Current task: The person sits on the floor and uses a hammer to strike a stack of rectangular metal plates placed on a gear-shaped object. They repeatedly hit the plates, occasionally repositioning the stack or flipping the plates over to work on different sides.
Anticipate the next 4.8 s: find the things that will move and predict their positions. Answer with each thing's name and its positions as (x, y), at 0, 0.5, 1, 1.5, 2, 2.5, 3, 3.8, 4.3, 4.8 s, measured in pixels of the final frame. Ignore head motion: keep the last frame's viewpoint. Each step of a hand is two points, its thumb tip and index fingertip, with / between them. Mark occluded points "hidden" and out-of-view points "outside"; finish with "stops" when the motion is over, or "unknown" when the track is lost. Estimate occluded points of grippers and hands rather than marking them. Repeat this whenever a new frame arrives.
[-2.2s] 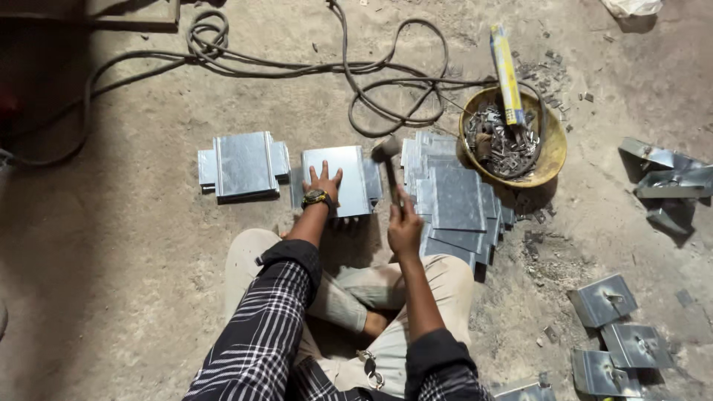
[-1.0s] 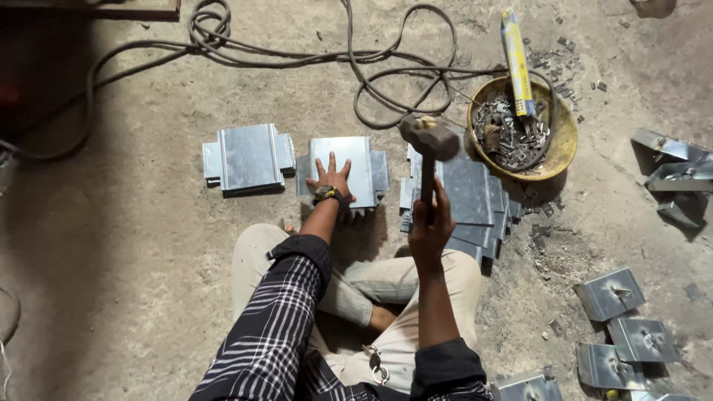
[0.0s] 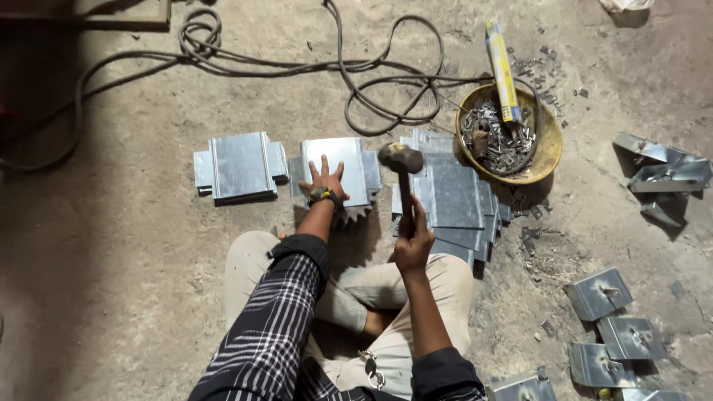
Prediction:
hammer with wooden handle: (403, 180) (401, 184) (410, 191) (410, 194) (384, 198) (418, 169) (396, 168) (382, 176) stops
tabbed metal plate with small hole: (334, 173) (336, 172) (335, 169) (336, 174) (334, 169) (336, 191) (336, 195) (338, 204) stops
left hand: (351, 202)/(342, 164) (351, 200)/(343, 162) (352, 197)/(343, 159) (352, 195)/(343, 159) (350, 196)/(342, 160) (350, 221)/(345, 184) (350, 224)/(345, 185) (351, 235)/(347, 194) stops
right hand: (406, 220)/(415, 199) (406, 220)/(409, 201) (405, 221)/(412, 205) (404, 221)/(414, 203) (394, 227)/(396, 208) (415, 210)/(426, 191) (402, 208)/(406, 189) (384, 197)/(389, 179) (390, 194)/(393, 177) (393, 197)/(392, 181)

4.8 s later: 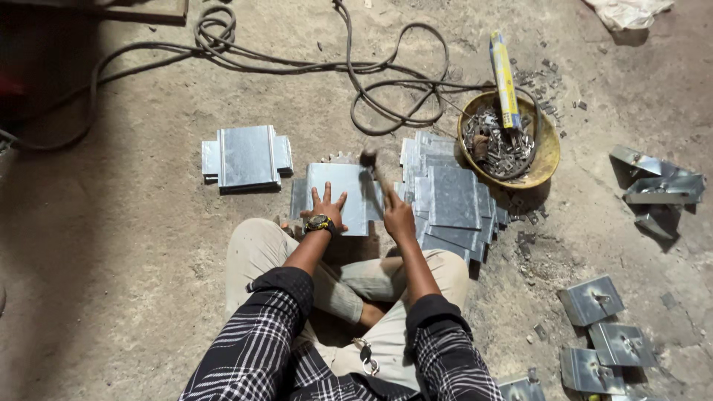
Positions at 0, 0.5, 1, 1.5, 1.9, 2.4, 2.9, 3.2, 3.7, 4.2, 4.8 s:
hammer with wooden handle: (378, 176) (381, 172) (390, 171) (378, 191) (393, 176) (388, 172) (394, 170) (382, 192) (393, 198) (413, 194) (395, 196)
tabbed metal plate with small hole: (338, 199) (337, 196) (337, 193) (335, 190) (326, 192) (323, 191) (322, 182) (321, 180) (324, 184) (341, 190) (342, 191)
left hand: (348, 231)/(346, 190) (349, 230)/(346, 190) (348, 225)/(345, 185) (346, 219)/(342, 179) (336, 223)/(333, 185) (335, 221)/(330, 181) (337, 211)/(329, 173) (339, 208)/(329, 170) (335, 199)/(320, 169) (321, 195)/(305, 205) (362, 217)/(353, 226)
right hand: (392, 195)/(391, 180) (392, 203)/(392, 186) (398, 208)/(401, 192) (389, 220)/(389, 207) (406, 210)/(405, 197) (398, 204)/(399, 185) (399, 211)/(402, 192) (394, 216)/(395, 199) (403, 227)/(406, 213) (419, 221)/(423, 210) (400, 224)/(408, 207)

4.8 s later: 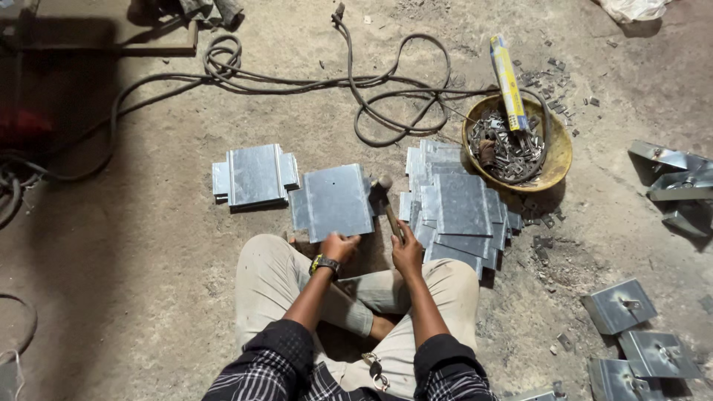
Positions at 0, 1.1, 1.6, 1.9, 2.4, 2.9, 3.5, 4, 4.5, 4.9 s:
hammer with wooden handle: (388, 205) (428, 177) (446, 164) (371, 195) (387, 189) (401, 183) (376, 202) (381, 206) (379, 217) (379, 217)
tabbed metal plate with small hole: (336, 203) (338, 211) (332, 199) (333, 194) stops
left hand: (357, 228)/(349, 237) (350, 239)/(344, 192) (345, 221)/(335, 179) (343, 221)/(338, 178) stops
right hand: (394, 233)/(401, 215) (408, 211)/(426, 193) (417, 213)/(438, 195) (379, 221)/(379, 198) (383, 220)/(384, 209) (393, 216)/(398, 202) (386, 226)/(386, 208) (393, 236)/(393, 218) (393, 243)/(394, 226) (390, 241)/(392, 225)

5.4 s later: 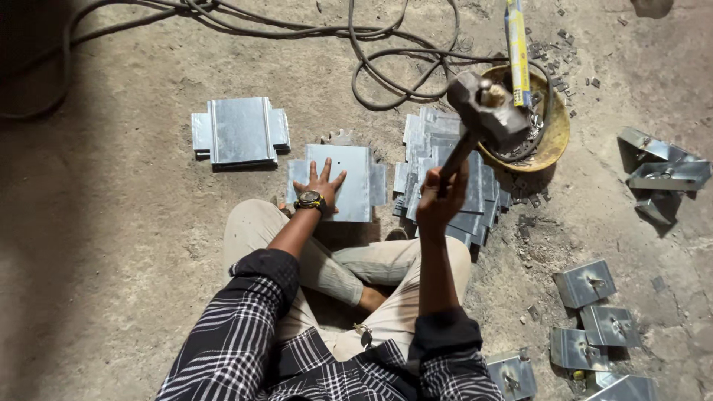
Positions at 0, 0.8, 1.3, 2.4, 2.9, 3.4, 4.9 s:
hammer with wooden handle: (470, 138) (391, 156) (392, 154) (396, 146) (430, 131) (411, 141) (398, 138)
tabbed metal plate with small hole: (338, 183) (339, 179) (339, 182) (339, 179) (340, 173) (337, 171) (337, 161)
left hand: (336, 215)/(346, 171) (339, 212)/(348, 169) (337, 212)/(347, 168) (335, 212)/(347, 169) (336, 206)/(348, 163) (332, 203)/(346, 161) (330, 197)/(344, 152)
right hand: (434, 175)/(456, 158) (396, 191)/(401, 175) (400, 191)/(402, 177) (400, 184)/(398, 186) (431, 183)/(431, 173) (417, 188)/(419, 179) (412, 187)/(412, 177)

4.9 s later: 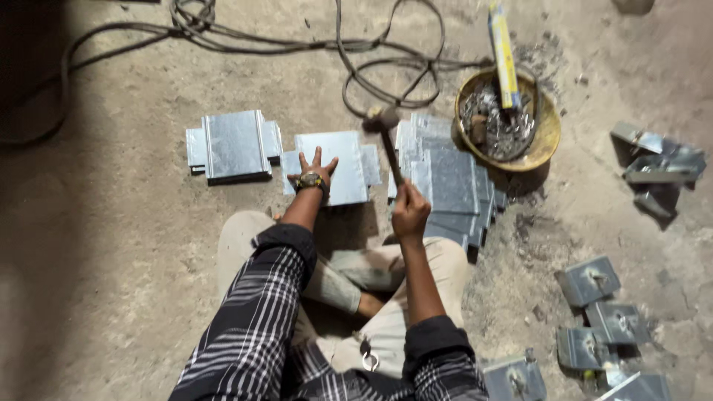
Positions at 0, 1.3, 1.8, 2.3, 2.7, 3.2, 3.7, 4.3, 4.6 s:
hammer with wooden handle: (388, 143) (383, 175) (391, 159) (394, 168) (384, 180) (389, 195) (373, 245) (376, 243) (370, 251)
tabbed metal plate with small hole: (331, 168) (331, 168) (332, 166) (331, 171) (331, 169) (329, 163) (340, 163) (449, 207) (449, 207)
left hand: (326, 204)/(338, 160) (328, 201)/(341, 157) (326, 204)/(339, 158) (325, 202)/(338, 159) (326, 199)/(339, 156) (327, 195)/(332, 151) (311, 170)/(307, 164) (360, 177)/(350, 165) (252, 166)/(253, 168)
right hand: (404, 190)/(404, 180) (396, 211)/(396, 203) (404, 206)/(404, 196) (407, 211)/(407, 202) (401, 216)/(400, 206) (400, 226)/(398, 224) (390, 252)/(390, 251) (388, 254)/(394, 250) (383, 262)/(389, 256)

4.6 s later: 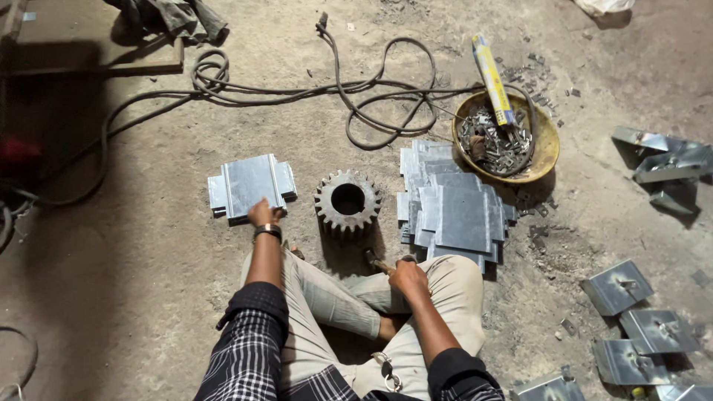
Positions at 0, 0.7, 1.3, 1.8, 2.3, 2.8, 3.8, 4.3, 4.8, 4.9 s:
hammer with wooden handle: (379, 264) (377, 274) (378, 266) (376, 266) (373, 268) (373, 268) (377, 266) (379, 266) (380, 260) (386, 245)
ridged metal plate with tabs: (252, 185) (252, 185) (252, 185) (251, 152) (251, 157) (251, 155) (243, 151) (251, 152) (279, 145) (293, 169)
left hand: (264, 192)/(266, 194) (231, 228)/(238, 239) (256, 216)/(255, 230) (262, 216)/(254, 233) (260, 221)/(264, 234) (269, 214)/(264, 227) (246, 209)/(206, 211) (238, 202)/(227, 210) (266, 193)/(256, 188) (280, 200)/(272, 194)

